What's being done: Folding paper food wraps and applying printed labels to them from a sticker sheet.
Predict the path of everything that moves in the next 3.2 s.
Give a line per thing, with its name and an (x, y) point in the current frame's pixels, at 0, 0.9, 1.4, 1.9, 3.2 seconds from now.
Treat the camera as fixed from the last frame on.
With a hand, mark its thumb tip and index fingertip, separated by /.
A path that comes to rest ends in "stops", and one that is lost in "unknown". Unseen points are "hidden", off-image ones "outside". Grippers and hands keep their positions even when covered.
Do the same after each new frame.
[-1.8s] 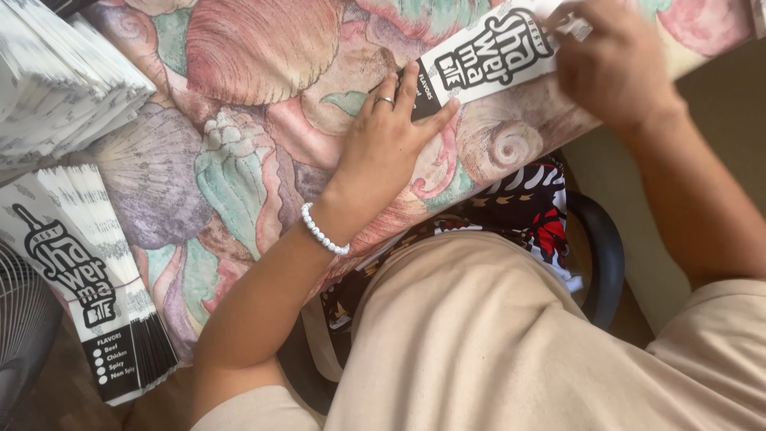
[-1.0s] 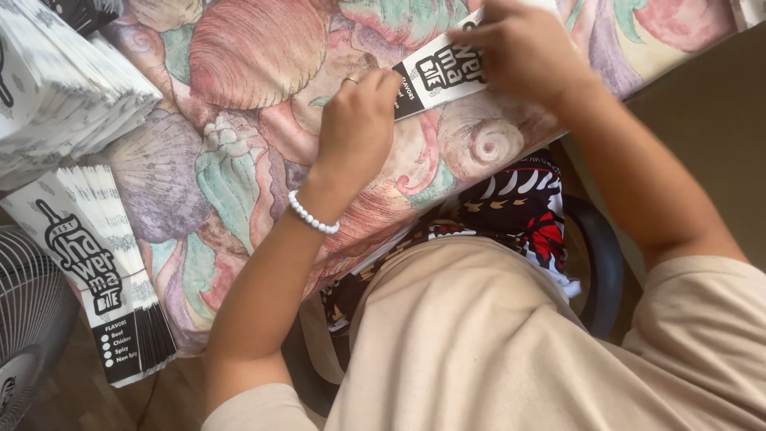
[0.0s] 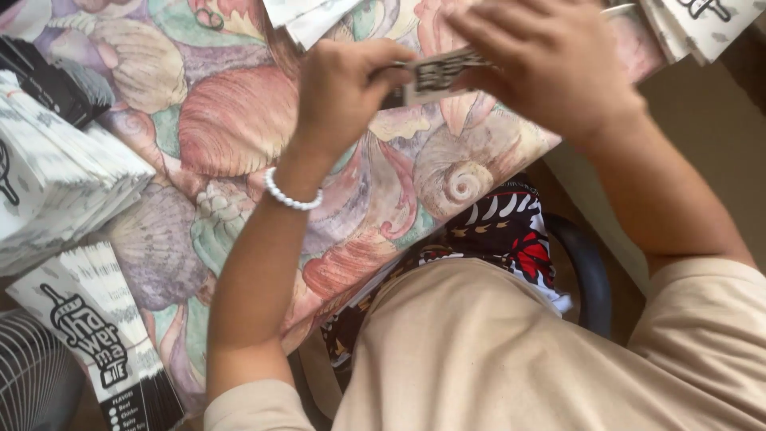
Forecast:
printed shawarma paper wrap: (461, 69) (650, 1) stops
left hand: (406, 61)/(414, 61) (331, 29)/outside (306, 14)/outside (311, 18)/(304, 2) outside

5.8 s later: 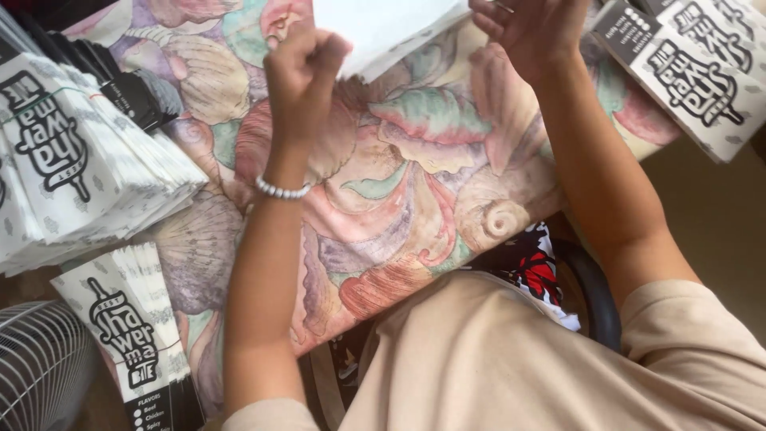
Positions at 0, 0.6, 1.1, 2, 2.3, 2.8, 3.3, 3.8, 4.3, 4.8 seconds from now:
printed shawarma paper wrap: (389, 24) (436, 72) (469, 96) (479, 109) (481, 111) (485, 118) (477, 127) (473, 126) (484, 216) (459, 200)
left hand: (336, 45)/(346, 62) (356, 105)/(315, 78) (397, 127)/(392, 105) (403, 138)/(408, 124) (404, 137)/(408, 125) (418, 144)/(417, 131) (417, 147)/(419, 137) (416, 146)/(418, 137) (408, 214)/(377, 170) (384, 150)/(388, 142)
right hand: outside (520, 59)/(519, 46) (545, 89)/(569, 45) (545, 116)/(595, 60) (541, 121)/(568, 76) (534, 125)/(548, 105) (545, 106)/(565, 72) (531, 83)/(530, 85) (492, 128)/(486, 134) (439, 129)/(438, 138)

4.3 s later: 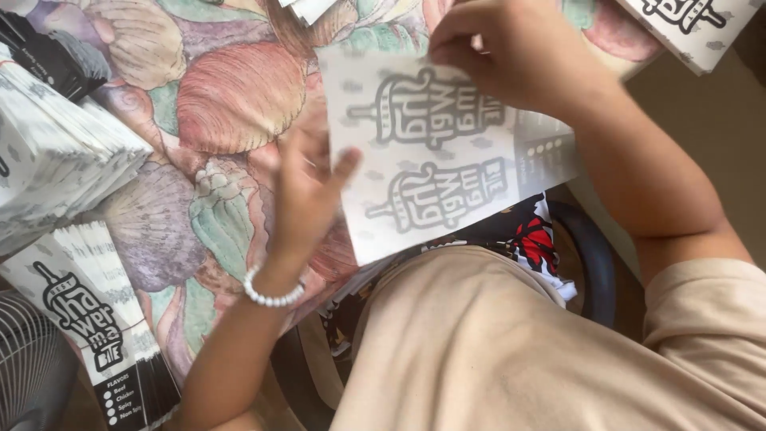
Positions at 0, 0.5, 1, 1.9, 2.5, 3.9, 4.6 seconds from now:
printed shawarma paper wrap: (443, 150) (425, 146) (423, 149) (424, 151) (419, 154) (430, 147) (434, 153)
left hand: (356, 153)/(325, 114) (339, 100)/(342, 89) (336, 101)/(336, 99) (343, 101)/(334, 111) (337, 98)/(327, 117) (348, 131)/(372, 93) (356, 128)/(400, 90)
right hand: (444, 51)/(439, 58) (396, 70)/(397, 81) (407, 86)/(395, 84) (411, 97)/(386, 93) (408, 96)/(373, 94) (504, 68)/(452, 73) (490, 78)/(438, 83)

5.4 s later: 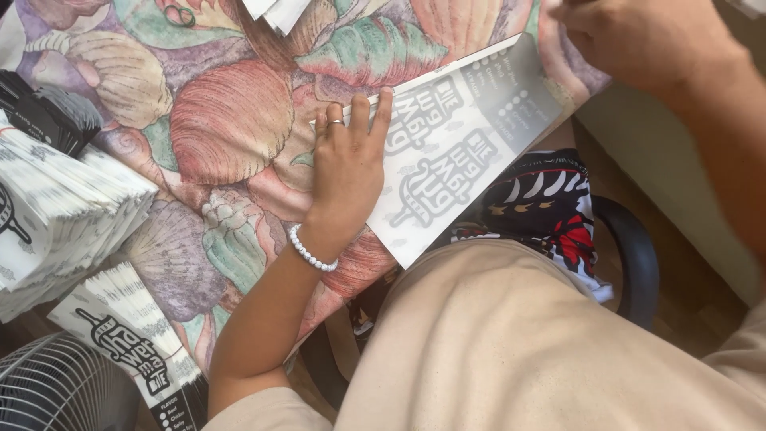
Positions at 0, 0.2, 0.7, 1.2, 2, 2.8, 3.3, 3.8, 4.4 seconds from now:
printed shawarma paper wrap: (440, 141) (431, 142) (431, 141) (429, 143) (436, 144) (454, 57) (404, 65) (451, 106) (437, 106)
left hand: (363, 139)/(384, 92) (363, 144)/(382, 87) (350, 132)/(372, 91) (345, 128)/(369, 95) (378, 110)/(374, 110) (393, 89)/(387, 64) (391, 130)/(385, 111) (354, 155)/(337, 106) (324, 133)/(318, 120)
right hand: (593, 16)/(600, 35) (396, 95)/(399, 90) (488, 59)/(489, 71) (461, 68)/(452, 67) (500, 50)/(482, 57) (587, 5)/(590, 24) (489, 8)/(506, 26) (433, 35)/(445, 21) (418, 44)/(425, 23)

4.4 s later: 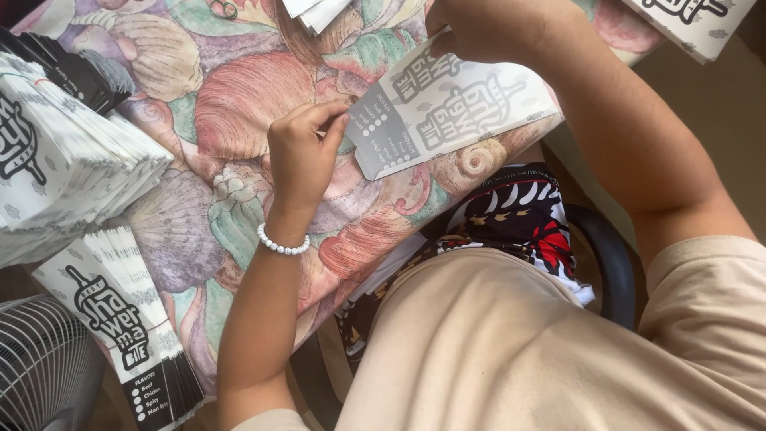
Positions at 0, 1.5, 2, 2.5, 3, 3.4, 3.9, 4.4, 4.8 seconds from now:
left hand: (347, 117)/(344, 104) (382, 169)/(381, 167) (378, 170)/(379, 165) (377, 167)/(377, 162) (373, 168)/(374, 167) (360, 166)/(374, 167) stops
right hand: (436, 52)/(443, 38) (413, 185)/(412, 173) (412, 154)/(408, 156) (412, 153)/(409, 155) (416, 155)/(414, 156) (447, 150)/(438, 147) (468, 146)/(457, 137) (480, 139)/(472, 132) (479, 138)/(475, 130)

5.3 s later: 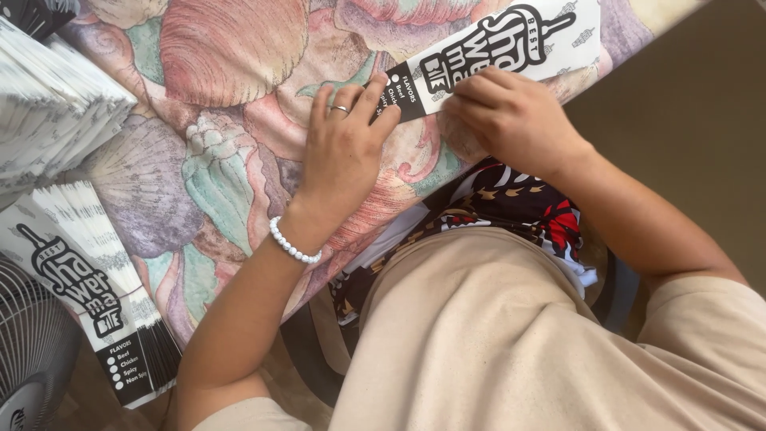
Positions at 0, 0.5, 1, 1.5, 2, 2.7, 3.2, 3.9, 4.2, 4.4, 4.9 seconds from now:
left hand: (368, 124)/(393, 115) (384, 119)/(396, 115) (382, 126)/(394, 106) (375, 122)/(394, 109) (372, 124)/(415, 98) (383, 121)/(415, 109) (375, 131)/(434, 108) (381, 133)/(430, 112) (377, 135)/(435, 108) (380, 134)/(429, 110) (408, 84)/(397, 57)
right hand: (455, 116)/(443, 106) (495, 97)/(493, 87) (409, 80)/(409, 72) (453, 42)/(444, 53) unknown

